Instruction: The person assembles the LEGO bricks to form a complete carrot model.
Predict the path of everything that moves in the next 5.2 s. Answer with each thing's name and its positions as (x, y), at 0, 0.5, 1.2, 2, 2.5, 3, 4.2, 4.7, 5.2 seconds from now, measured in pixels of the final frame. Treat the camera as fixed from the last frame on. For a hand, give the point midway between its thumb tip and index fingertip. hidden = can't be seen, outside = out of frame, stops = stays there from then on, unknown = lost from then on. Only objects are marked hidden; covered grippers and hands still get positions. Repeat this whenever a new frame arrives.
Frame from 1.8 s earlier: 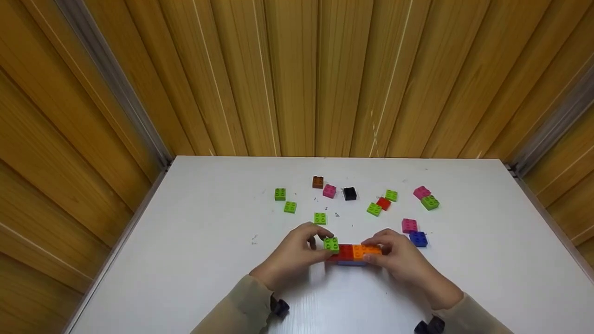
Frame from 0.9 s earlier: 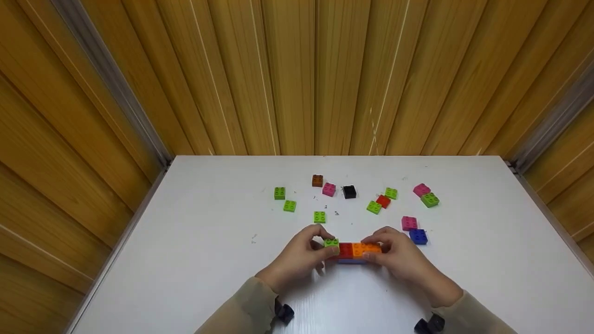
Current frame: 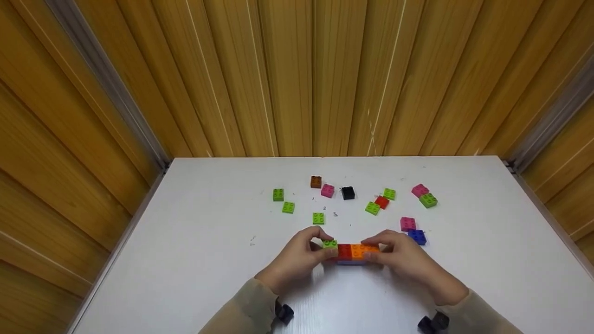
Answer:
blue LEGO brick: (418, 237) (418, 237) (415, 237) (406, 236) (391, 239) (380, 244) (374, 247) stops
right hand: (367, 253) (417, 227) (423, 241) (413, 240) (398, 243) (388, 248) (379, 251) stops

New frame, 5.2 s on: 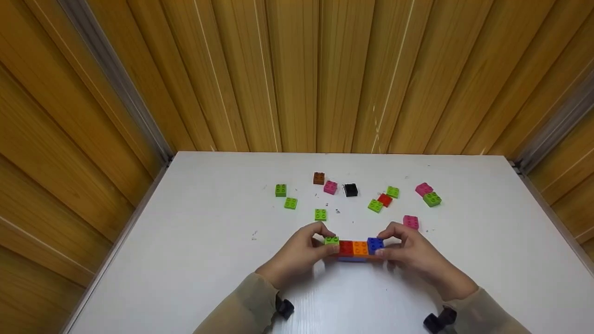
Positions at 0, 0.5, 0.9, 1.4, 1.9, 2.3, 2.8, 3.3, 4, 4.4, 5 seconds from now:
lime green LEGO brick: (280, 190) (280, 190) (280, 190) (280, 190) (280, 190) (278, 190) (285, 191) (300, 195) (332, 214) (344, 230) (346, 242)
left hand: (342, 248) (343, 246) (314, 214) (284, 191) (283, 190) (282, 191) (288, 191) (304, 196) (336, 215) (348, 231) (351, 243)

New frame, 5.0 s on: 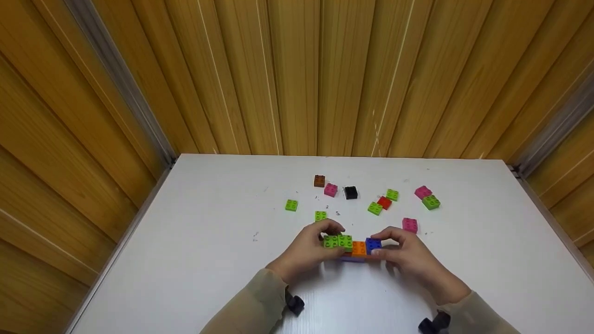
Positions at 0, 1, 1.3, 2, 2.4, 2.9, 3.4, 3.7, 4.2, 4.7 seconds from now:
pink LEGO brick: (409, 225) (409, 225) (409, 225) (409, 225) (409, 225) (409, 226) (407, 223) (398, 220) (379, 226) (363, 238)
right hand: (374, 248) (375, 248) (375, 247) (429, 214) (422, 221) (419, 225) (416, 223) (407, 223) (389, 227) (373, 237)

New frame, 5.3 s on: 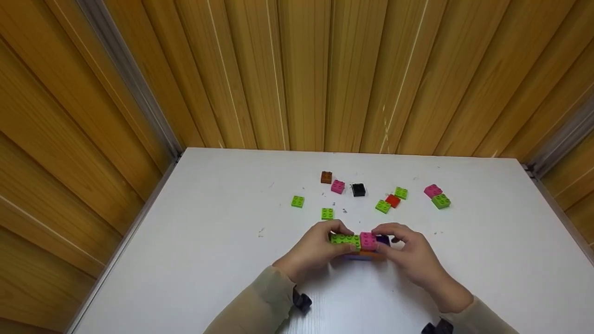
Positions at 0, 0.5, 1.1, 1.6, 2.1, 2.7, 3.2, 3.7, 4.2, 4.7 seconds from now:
left hand: (360, 246) (360, 246) (360, 246) (360, 246) (360, 246) (360, 246) (361, 247) (341, 203) (330, 184) (326, 175)

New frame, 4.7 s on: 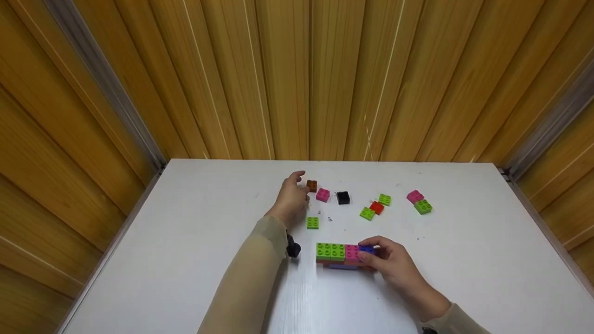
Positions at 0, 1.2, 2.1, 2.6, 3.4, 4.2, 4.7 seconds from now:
brown LEGO brick: (311, 186) (312, 187) (310, 189) (314, 210) (329, 244) stops
left hand: (311, 184) (314, 188) (314, 191) (318, 211) (333, 245) stops

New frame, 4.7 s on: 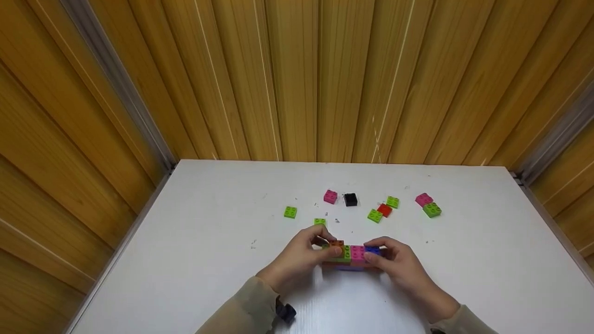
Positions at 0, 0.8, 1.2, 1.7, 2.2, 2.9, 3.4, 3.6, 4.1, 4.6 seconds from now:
lime green LEGO brick: (432, 210) (432, 210) (432, 210) (432, 210) (431, 209) (417, 209) (390, 218) (381, 225) (371, 238) (368, 246)
right hand: (368, 251) (370, 249) (413, 205) (445, 204) (440, 213) (423, 209) (395, 221) (387, 227) (379, 241) (374, 249)

